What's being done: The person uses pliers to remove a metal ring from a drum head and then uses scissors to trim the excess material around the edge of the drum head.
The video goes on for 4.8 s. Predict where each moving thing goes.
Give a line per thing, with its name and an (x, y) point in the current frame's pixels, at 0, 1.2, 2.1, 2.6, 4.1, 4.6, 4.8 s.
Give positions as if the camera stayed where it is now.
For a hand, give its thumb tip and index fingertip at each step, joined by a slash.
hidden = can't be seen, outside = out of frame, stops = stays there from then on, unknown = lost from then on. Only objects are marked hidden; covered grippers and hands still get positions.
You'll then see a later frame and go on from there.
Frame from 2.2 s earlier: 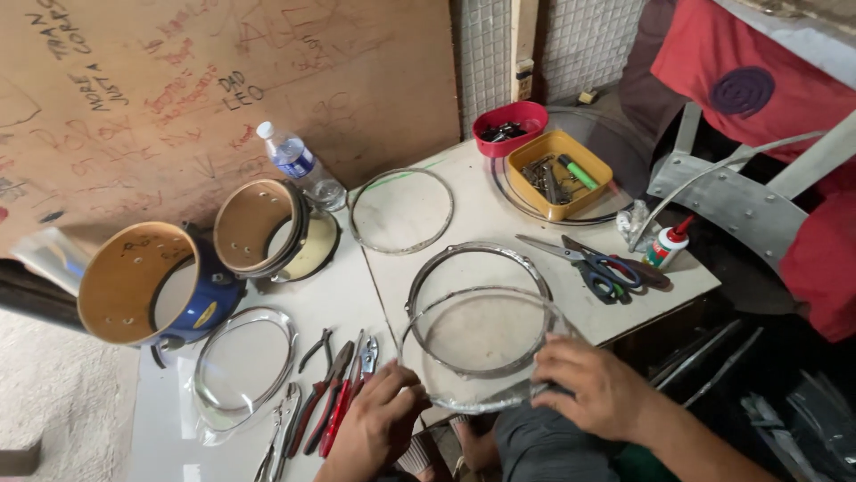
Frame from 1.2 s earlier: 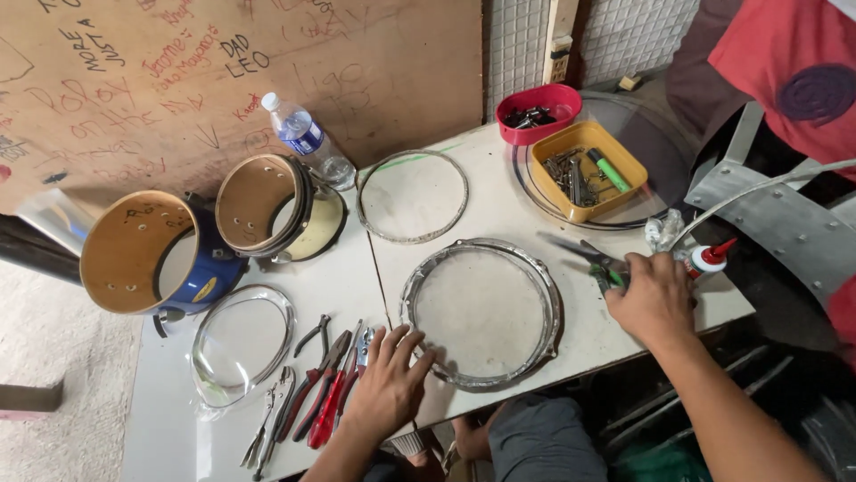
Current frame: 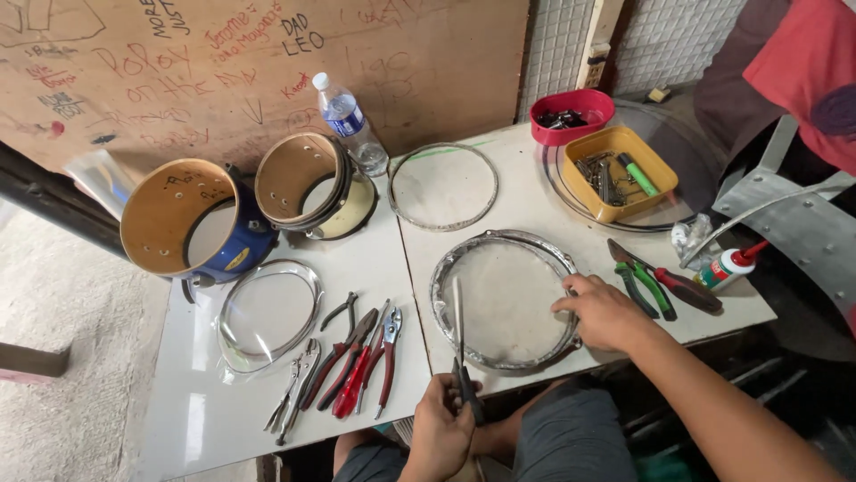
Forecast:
clear plastic drum head: (503, 304) (519, 316) (521, 330) (533, 332) (533, 346) (530, 346) (527, 350)
blue-handled scissors: (461, 359) (426, 337) (424, 349) (436, 398) (462, 407) (468, 414) (468, 416)
left hand: (468, 403)/(465, 386) (461, 353)/(448, 357) (462, 368)/(455, 372) (426, 454)/(416, 407) (419, 438)/(406, 425) (423, 444)/(417, 436) (427, 452)/(415, 444)
right hand: (588, 325)/(556, 312) (549, 379)/(538, 367) (568, 387)/(562, 355) (573, 388)/(571, 368) (578, 398)/(574, 378) stops

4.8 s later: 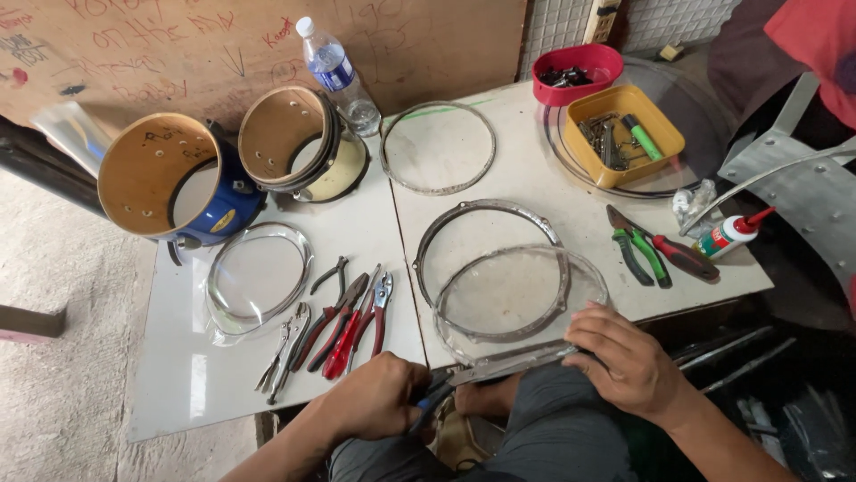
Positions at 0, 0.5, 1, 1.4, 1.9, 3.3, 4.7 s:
clear plastic drum head: (522, 312) (511, 312) (508, 314) (511, 311) (513, 308) (521, 312) (524, 286)
blue-handled scissors: (459, 375) (451, 374) (456, 374) (458, 374) (459, 366) (452, 369) (440, 359)
left hand: (418, 409)/(407, 402) (412, 407)/(407, 402) (429, 415)/(415, 393) (441, 423)/(415, 380) (415, 401)/(415, 381) (404, 403)/(404, 386) (397, 387)/(399, 376)
right hand: (564, 361)/(565, 339) (561, 361)/(556, 315) (553, 354)/(561, 298) (547, 356)/(557, 296) (538, 359)/(575, 282) (559, 353)/(572, 307) (546, 370)/(541, 315)

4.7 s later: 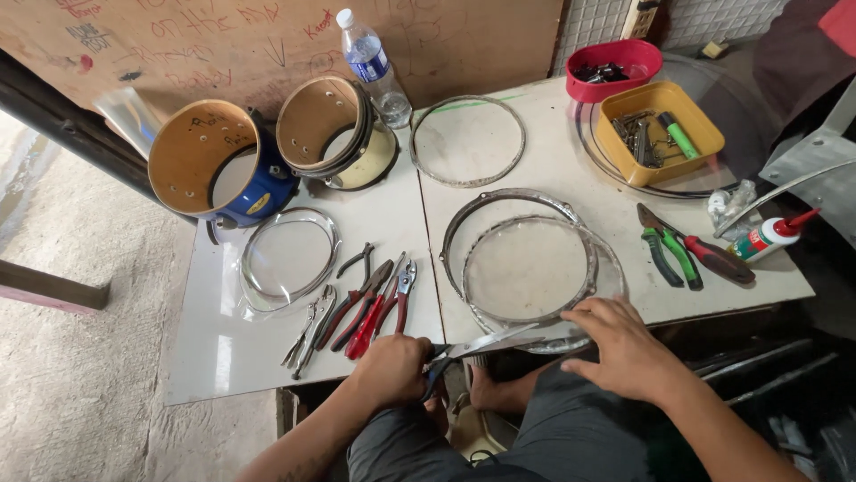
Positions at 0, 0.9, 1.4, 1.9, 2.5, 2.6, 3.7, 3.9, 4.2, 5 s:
clear plastic drum head: (546, 284) (542, 279) (541, 278) (546, 280) (541, 281) (541, 281) (530, 280) (523, 280) stops
blue-handled scissors: (457, 351) (439, 339) (447, 321) (453, 322) (461, 328) (467, 327) (474, 332) (469, 332) stops
left hand: (414, 374)/(416, 364) (392, 339)/(394, 338) (412, 329)/(408, 321) (415, 330)/(409, 320) (427, 340)/(421, 329) (433, 342)/(424, 331) (433, 339)/(434, 332) (428, 341)/(429, 335) (425, 341)/(427, 333) (432, 321)/(429, 325)
right hand: (564, 368)/(561, 313) (511, 337)/(516, 335) (510, 333)/(512, 329) (512, 331)/(515, 332) (507, 321)/(510, 321) (507, 320)/(508, 319) (490, 308)/(491, 307) (494, 326)/(501, 326) (499, 339)/(499, 336) (491, 312)/(496, 315)

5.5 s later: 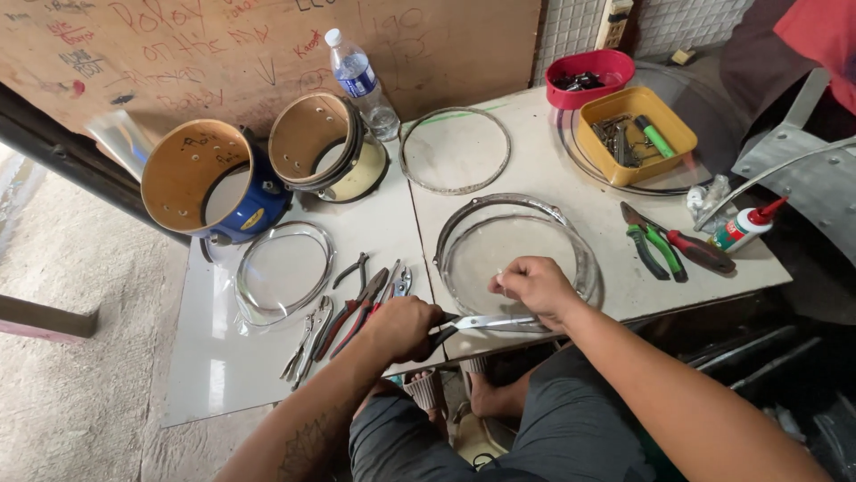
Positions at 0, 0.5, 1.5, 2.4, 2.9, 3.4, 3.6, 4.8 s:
blue-handled scissors: (464, 323) (460, 322) (458, 328) (450, 334) (455, 338) (460, 338) (462, 346) (446, 334)
left hand: (434, 338)/(428, 329) (428, 333)/(428, 327) (418, 324)/(419, 323) (415, 346)/(405, 336) (423, 339)/(417, 342) (427, 338)/(422, 342) (428, 347)/(424, 349) (409, 331)/(409, 331)
right hand: (496, 276)/(498, 283) (490, 330)/(497, 320) (476, 320)/(476, 319) (477, 291)/(479, 297) (474, 289)/(474, 297) (470, 286)/(469, 293) (476, 264)/(475, 271) (503, 339)/(510, 339)

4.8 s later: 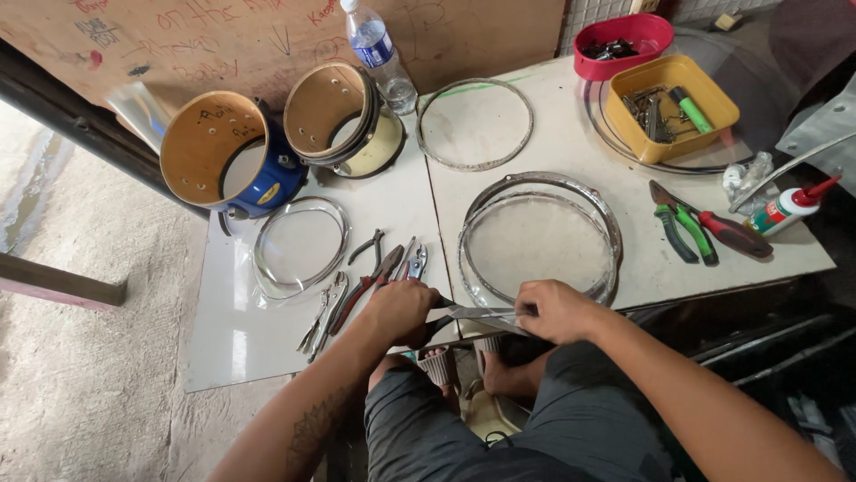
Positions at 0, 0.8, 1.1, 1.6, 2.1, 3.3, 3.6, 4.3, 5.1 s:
clear plastic drum head: (538, 256) (534, 261) (533, 259) (533, 262) (534, 264) (537, 265) (540, 270) stops
left hand: (423, 308)/(423, 308) (417, 300)/(416, 300) (419, 314)/(419, 308) (428, 308)/(426, 298) (418, 325)/(418, 306) (420, 326)/(415, 312) (444, 329)/(434, 314) (445, 319)/(436, 310) (429, 320)/(427, 310)
right hand: (518, 318)/(525, 319) (515, 314)/(524, 315) (514, 311)/(523, 315) (512, 317)/(519, 318) (514, 318)/(521, 319) (512, 321)/(520, 321) (510, 323)/(516, 322) (510, 322)/(515, 322) (568, 350)/(563, 318)

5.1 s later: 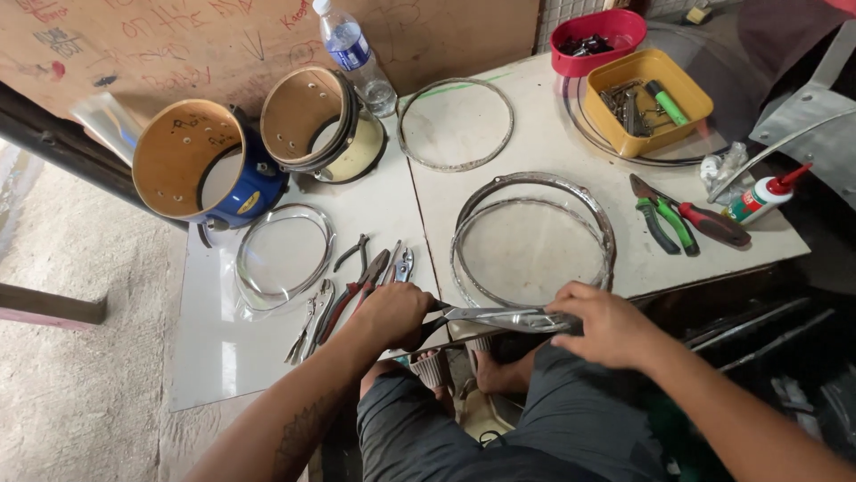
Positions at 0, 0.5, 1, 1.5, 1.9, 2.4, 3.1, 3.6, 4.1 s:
clear plastic drum head: (530, 264) (531, 262) (536, 247) (549, 253) (530, 248) (511, 254) (509, 252) stops
blue-handled scissors: (456, 313) (438, 314) (447, 314) (452, 310) (454, 316) (454, 312) (457, 311) (460, 315) (472, 314)
left hand: (418, 323)/(415, 313) (396, 322)/(397, 309) (406, 316)/(406, 315) (411, 320)/(409, 316) (415, 323)/(411, 319) (421, 323)/(413, 317) (422, 323)/(416, 321) (424, 329)/(418, 327) (442, 319)/(436, 325)
right hand: (557, 346)/(550, 315) (535, 338)/(533, 319) (543, 330)/(546, 333) (550, 327)/(544, 308) (562, 319)/(542, 313) (535, 320)/(522, 301) (503, 311)/(506, 304) (500, 306)/(504, 301) (500, 301)/(503, 298)

